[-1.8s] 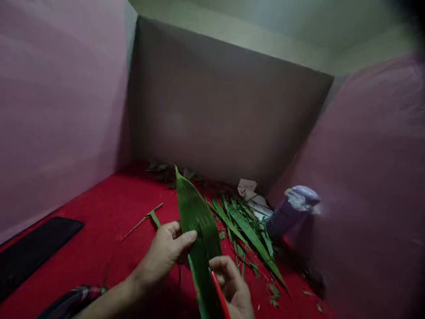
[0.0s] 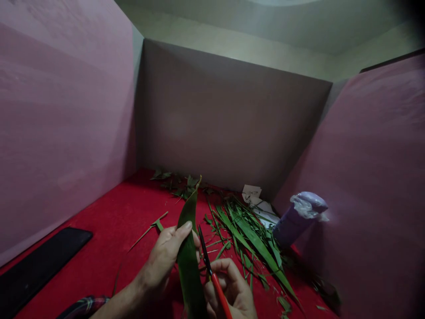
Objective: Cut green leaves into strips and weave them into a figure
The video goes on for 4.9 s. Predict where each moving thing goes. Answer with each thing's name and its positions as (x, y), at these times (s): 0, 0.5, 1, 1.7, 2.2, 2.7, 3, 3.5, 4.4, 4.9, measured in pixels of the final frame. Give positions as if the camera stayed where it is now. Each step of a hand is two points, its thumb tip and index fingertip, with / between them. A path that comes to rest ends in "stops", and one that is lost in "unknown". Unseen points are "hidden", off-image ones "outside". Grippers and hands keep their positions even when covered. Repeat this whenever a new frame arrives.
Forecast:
red and yellow handled scissors: (214, 278) (215, 282) (217, 281) hidden hidden (220, 296) (222, 282) (229, 269) (243, 238) (240, 238)
long green leaf: (188, 253) (182, 262) (187, 267) (174, 270) (181, 281) (189, 287) (194, 288) (198, 288) (192, 268) (194, 278)
green half-leaf strip: hidden hidden hidden hidden hidden hidden hidden hidden (225, 236) (222, 250)
left hand: (194, 221)/(199, 245) (193, 222)/(184, 258) (199, 229)/(192, 265) (195, 240)/(194, 241) (195, 230)/(184, 252) (203, 244)/(192, 264) (208, 244)/(193, 264) (213, 250)/(198, 265) (196, 215)/(190, 223) (201, 224)/(194, 230)

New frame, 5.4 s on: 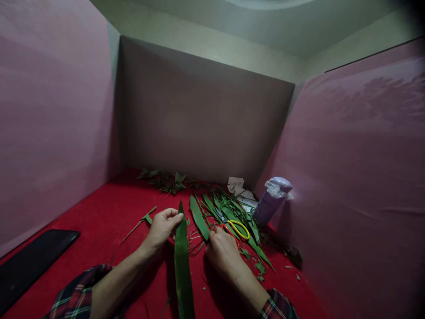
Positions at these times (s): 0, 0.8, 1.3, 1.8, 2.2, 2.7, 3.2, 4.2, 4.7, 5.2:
long green leaf: (182, 261) (185, 266) (185, 245) (167, 241) (164, 240) (175, 208) (176, 209) (195, 229) (196, 235) (193, 233)
green half-leaf strip: (201, 223) (183, 216) (180, 224) (175, 233) (173, 236) (191, 220) (191, 217) hidden hidden hidden
left hand: (186, 214)/(181, 220) (178, 210)/(175, 214) (173, 207)/(170, 211) (165, 203)/(162, 207) (163, 201)/(159, 206) (185, 214)/(186, 215) (194, 223)/(190, 232) (198, 227)/(199, 236) stops
right hand: (215, 244)/(210, 244) (197, 237)/(198, 242) (195, 240)/(198, 245) (191, 244)/(195, 250) (187, 250)/(192, 248) (197, 234)/(199, 240) (198, 242)/(196, 228) (201, 233)/(201, 240) (201, 234)/(201, 243) (196, 240)/(200, 237)

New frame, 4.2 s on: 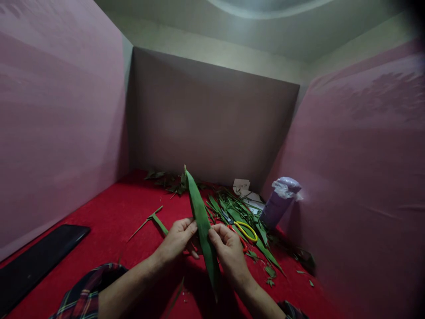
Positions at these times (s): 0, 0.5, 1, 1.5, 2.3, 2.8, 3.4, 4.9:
long green leaf: (202, 226) (203, 232) (200, 230) (196, 230) (192, 226) (193, 225) (190, 223) (189, 225)
left hand: (205, 223)/(205, 233) (207, 226)/(205, 236) (205, 225)/(203, 235) (199, 220)/(197, 229) (193, 214)/(194, 222) (195, 214)/(192, 224) (195, 217)/(192, 222) (192, 218)/(192, 217)
right hand: (208, 230)/(208, 238) (208, 231)/(208, 240) (203, 238)/(206, 234) (212, 235)/(208, 229) (207, 247)/(200, 235) (207, 250)/(200, 244) (202, 258)/(196, 258) (204, 260)/(193, 258)

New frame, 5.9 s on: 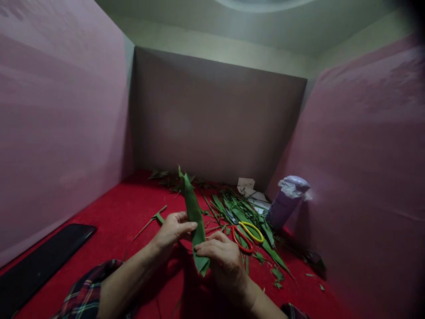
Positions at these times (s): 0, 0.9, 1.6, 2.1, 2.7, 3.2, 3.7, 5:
long green leaf: (195, 223) (198, 227) (206, 235) (208, 235) (207, 237) (203, 236) (204, 231) (202, 228)
left hand: (201, 225)/(199, 221) (200, 220)/(201, 223) (212, 237)/(213, 242) (210, 229)/(212, 239) (212, 234)/(210, 248) (205, 221)/(202, 236) (204, 221)/(207, 233) (205, 222)/(203, 235)
right hand: (205, 252)/(196, 256) (206, 250)/(204, 259) (209, 238)/(207, 249) (209, 237)/(211, 249) (208, 238)/(211, 253) (216, 230)/(213, 242) (203, 241)/(204, 248) (202, 241)/(208, 249)

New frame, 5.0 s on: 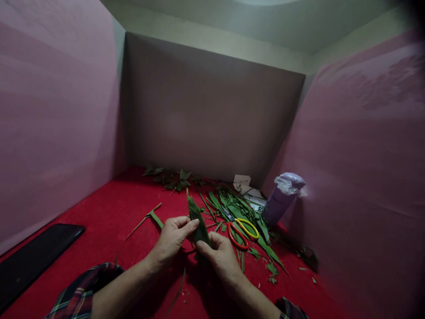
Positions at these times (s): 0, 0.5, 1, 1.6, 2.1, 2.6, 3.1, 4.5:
long green leaf: (198, 226) (205, 252) (203, 254) (205, 254) (205, 256) (196, 234) (192, 225) (198, 229)
left hand: (201, 220)/(199, 233) (212, 242)/(206, 255) (211, 240)/(203, 252) (214, 242)/(209, 256) (213, 240)/(207, 254) (196, 216)/(195, 226) (189, 210)/(189, 221) (199, 221)/(199, 222)
right hand: (198, 239)/(203, 247) (214, 225)/(212, 234) (214, 228)/(215, 228) (210, 234)/(213, 236) (213, 230)/(216, 224) (215, 233)/(203, 244) (199, 242)/(200, 255) (195, 246)/(202, 248)

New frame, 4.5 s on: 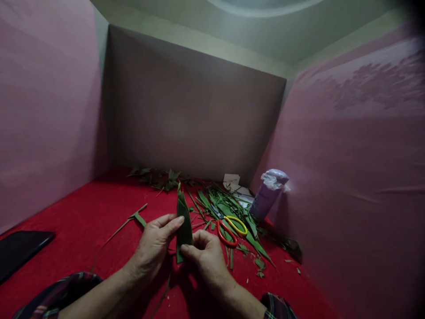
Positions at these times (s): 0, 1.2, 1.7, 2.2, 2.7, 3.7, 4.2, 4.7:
red and yellow handled scissors: (227, 226) (224, 222) (214, 233) (211, 243) (209, 245) (210, 242) (215, 228) (226, 229)
long green leaf: (184, 228) (168, 227) (165, 224) (172, 233) (170, 236) (167, 238) (164, 236) hidden
left hand: (185, 219)/(185, 221) (176, 214)/(173, 219) (173, 212)/(170, 217) (181, 226)/(178, 230) (181, 227)/(178, 231) (181, 226)/(177, 231) (177, 214)/(174, 219) unknown
right hand: (180, 246)/(189, 248) (219, 223)/(221, 210) (204, 240)/(207, 227) (199, 256)/(201, 237) (198, 260)/(198, 239) (196, 239)/(202, 238) (216, 228)/(217, 220) (205, 226)/(202, 227)

